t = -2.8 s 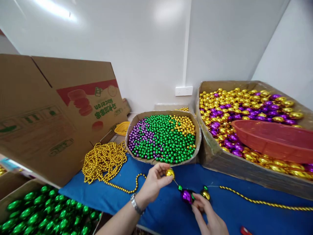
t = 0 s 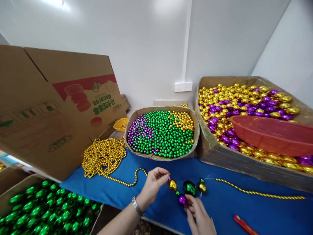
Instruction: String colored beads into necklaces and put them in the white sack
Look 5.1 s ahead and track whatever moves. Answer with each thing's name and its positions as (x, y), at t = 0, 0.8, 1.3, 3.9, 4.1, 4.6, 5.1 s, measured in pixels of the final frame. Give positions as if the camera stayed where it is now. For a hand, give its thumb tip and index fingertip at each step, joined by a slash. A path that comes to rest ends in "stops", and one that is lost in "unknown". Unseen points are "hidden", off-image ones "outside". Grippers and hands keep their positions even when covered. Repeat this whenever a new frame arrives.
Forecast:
bead necklace strand with needle and thread: (188, 190) (184, 198) (193, 196) (200, 193) stops
large green bead: hidden hidden hidden (89, 187) (134, 175) (156, 182) (166, 193)
small purple bead: (169, 179) hidden hidden (170, 197) stops
left hand: (170, 175)/(169, 174) (177, 170)/(177, 170) (192, 197)/(193, 195) (97, 182)/(98, 175) (129, 171)/(135, 167) (151, 174)/(160, 171) (161, 188)/(169, 180)
right hand: (190, 208)/(185, 195) (184, 187)/(178, 186) (193, 183)/(188, 183) (237, 221)/(226, 207) (201, 225)/(193, 213) (205, 226)/(195, 215) (201, 226)/(192, 216)

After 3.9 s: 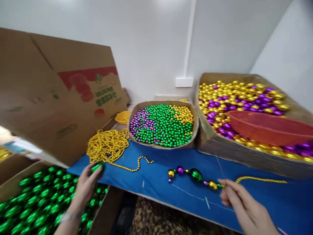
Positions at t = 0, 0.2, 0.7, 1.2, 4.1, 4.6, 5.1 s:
bead necklace strand with needle and thread: (196, 176) (194, 175) (195, 175) (195, 176) (211, 182) stops
large green bead: (97, 169) (139, 159) (158, 165) (167, 174) hidden hidden (196, 166)
left hand: (105, 165)/(104, 160) (134, 155)/(139, 153) (154, 158)/(162, 157) (164, 169)/(170, 164) (179, 117)/(179, 116) (177, 119)/(176, 117) (184, 134)/(186, 135)
right hand: (226, 190)/(218, 182) (197, 196)/(190, 188) (200, 197)/(191, 190) (197, 198)/(189, 192) unknown

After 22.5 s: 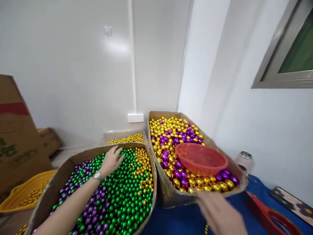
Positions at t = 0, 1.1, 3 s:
red plastic basket: (201, 159) (201, 159) (153, 108)
left hand: (124, 155)/(123, 149) (117, 148)/(114, 148) (115, 151)/(114, 148)
right hand: (200, 205)/(194, 196) (137, 141)/(138, 139) (149, 106)/(151, 103)

